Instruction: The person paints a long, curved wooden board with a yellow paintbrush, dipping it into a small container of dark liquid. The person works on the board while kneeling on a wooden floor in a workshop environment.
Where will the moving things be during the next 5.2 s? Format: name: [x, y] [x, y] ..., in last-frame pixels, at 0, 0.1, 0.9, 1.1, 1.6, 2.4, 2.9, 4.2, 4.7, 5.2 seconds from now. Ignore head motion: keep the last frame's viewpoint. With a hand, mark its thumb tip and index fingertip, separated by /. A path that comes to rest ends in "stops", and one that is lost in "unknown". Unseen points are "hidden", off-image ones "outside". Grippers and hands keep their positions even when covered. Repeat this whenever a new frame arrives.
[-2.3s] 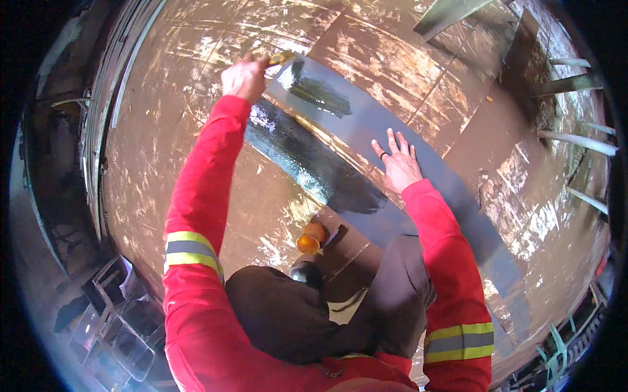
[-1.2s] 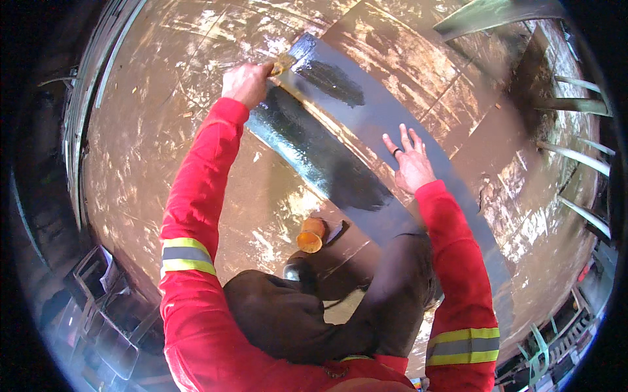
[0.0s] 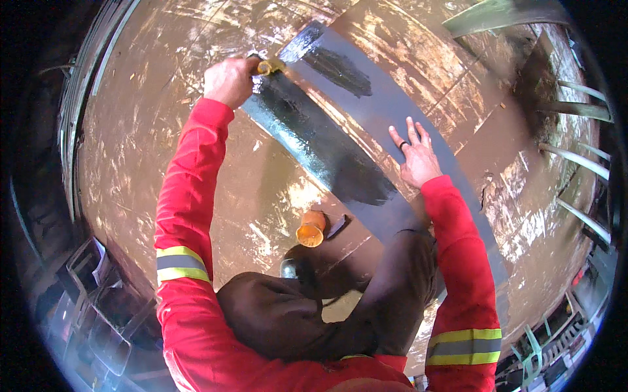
yellow paintbrush: [264, 67] [256, 58] [288, 60] [325, 75] [324, 90] [305, 75] [297, 46] [317, 21] [340, 46] [361, 65]
left hand: [248, 74]/[254, 67] [243, 68]/[251, 58] [276, 67]/[271, 61] [306, 72]/[299, 65] [312, 92]/[310, 87] [296, 77]/[288, 69] [283, 50]/[281, 48] [305, 12]/[303, 9] [333, 44]/[324, 36] [357, 61]/[352, 55]

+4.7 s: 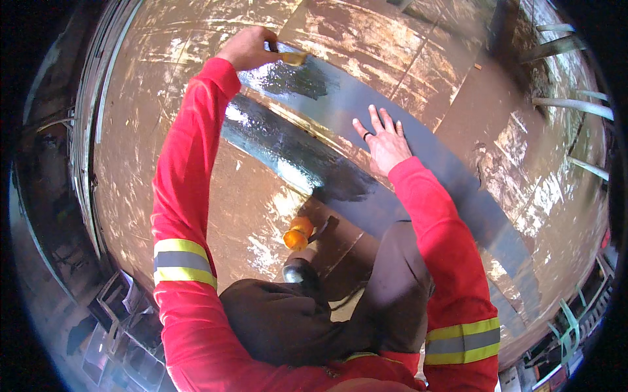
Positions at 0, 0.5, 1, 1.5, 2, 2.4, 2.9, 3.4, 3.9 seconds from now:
yellow paintbrush: [286, 57] [308, 68] [264, 86] [241, 79] [277, 62] [291, 53] [301, 76] [302, 102] [234, 213]
left hand: [277, 57]/[269, 52] [302, 66]/[298, 61] [250, 91]/[252, 87] [234, 85]/[231, 81] [264, 58]/[263, 54] [279, 56]/[279, 53] [294, 75]/[288, 65] [289, 101]/[290, 97] [213, 223]/[213, 215]

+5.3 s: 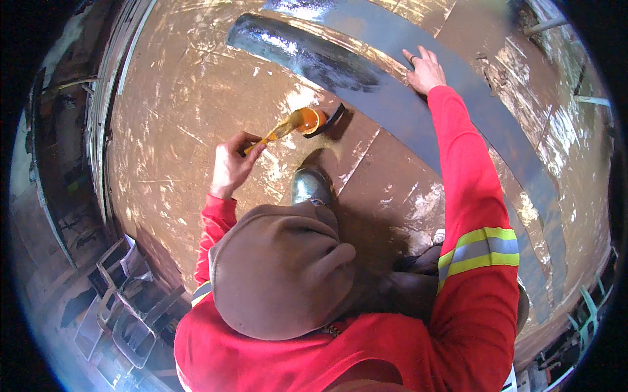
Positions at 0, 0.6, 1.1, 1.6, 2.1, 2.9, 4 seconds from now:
yellow paintbrush: [276, 133] [274, 136] [287, 135] [287, 134] [270, 136] [303, 28] outside
left hand: [263, 144]/[258, 142] [268, 157]/[260, 153] [270, 159]/[277, 158] [275, 159]/[279, 156] [262, 159]/[268, 152] [281, 42]/[279, 41] outside

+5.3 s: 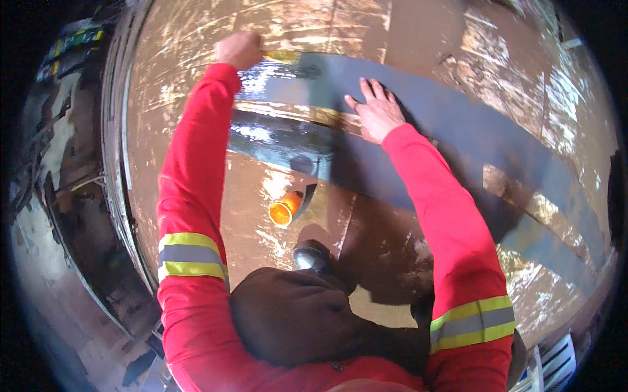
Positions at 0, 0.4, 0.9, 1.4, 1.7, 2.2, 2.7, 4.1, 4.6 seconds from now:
yellow paintbrush: [273, 56] [238, 59] [268, 50] [224, 83] [295, 86] [271, 97] [229, 96] [292, 56] [222, 65]
left hand: [257, 51]/[253, 47] [227, 51]/[226, 49] [262, 48]/[250, 43] [215, 78]/[215, 75] [280, 83]/[272, 78] [260, 96]/[255, 95] [222, 96]/[220, 93] [281, 49]/[274, 45] [215, 57]/[212, 55]

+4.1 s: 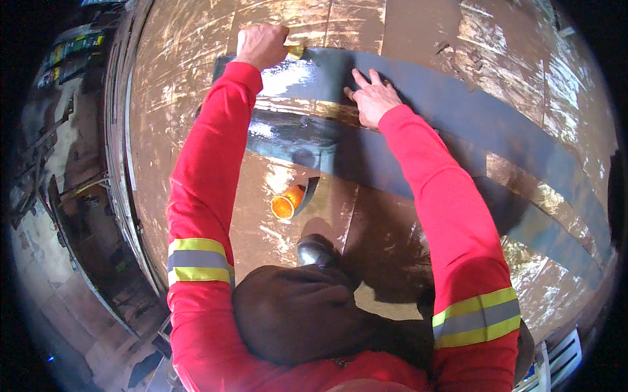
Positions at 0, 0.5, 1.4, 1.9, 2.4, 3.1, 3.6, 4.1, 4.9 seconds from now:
yellow paintbrush: [291, 50] [223, 62] [239, 57] [282, 70] [296, 90] [272, 74] [283, 57] [222, 61] [210, 56]
left hand: [280, 43]/[273, 39] [216, 54]/[213, 52] [223, 58]/[214, 54] [261, 68]/[252, 64] [284, 91]/[276, 87] [257, 74]/[246, 70] [266, 59]/[256, 55] [213, 58]/[212, 57] [203, 59]/[194, 59]

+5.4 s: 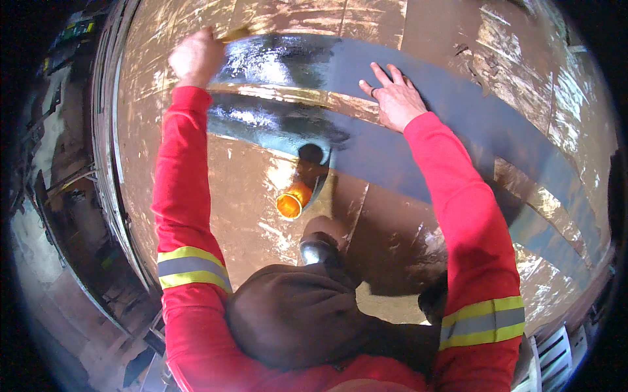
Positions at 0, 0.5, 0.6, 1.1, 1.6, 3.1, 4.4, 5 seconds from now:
yellow paintbrush: [229, 36] [227, 146] [242, 202] [275, 208] [259, 212] [260, 230] [175, 294] [405, 73]
left hand: [226, 42]/[214, 39] [206, 155]/[192, 150] [227, 208]/[214, 204] [265, 212]/[254, 211] [248, 221]/[238, 221] [260, 256]/[267, 254] [189, 314]/[194, 298] [393, 75]/[376, 67]
right hand: [383, 106]/[362, 83] [380, 96]/[361, 78] [383, 95]/[365, 76] [454, 122]/[445, 100] [451, 121]/[446, 96] [451, 120]/[446, 95] [452, 120]/[446, 94] [466, 130]/[459, 105]

